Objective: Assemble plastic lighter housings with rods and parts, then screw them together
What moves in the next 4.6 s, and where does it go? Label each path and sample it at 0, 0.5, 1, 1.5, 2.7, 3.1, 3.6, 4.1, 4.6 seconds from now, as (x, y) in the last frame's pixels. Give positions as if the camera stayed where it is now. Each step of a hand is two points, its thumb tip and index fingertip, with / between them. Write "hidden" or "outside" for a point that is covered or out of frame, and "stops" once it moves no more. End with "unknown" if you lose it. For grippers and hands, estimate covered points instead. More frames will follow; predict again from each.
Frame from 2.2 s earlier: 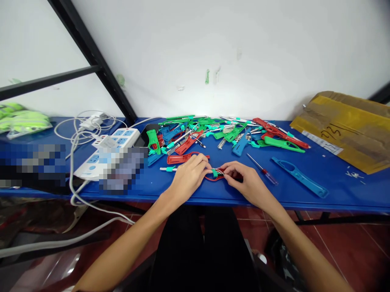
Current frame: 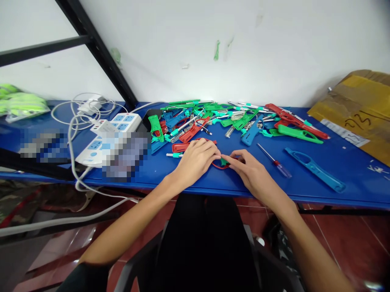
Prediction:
right hand: (234, 165)/(218, 157) (234, 165)/(218, 158) (235, 164)/(219, 157) (236, 163)/(218, 158) (233, 164)/(222, 157) (233, 163)/(227, 161) (233, 164)/(228, 163) (234, 162)/(234, 165) (235, 162)/(233, 166)

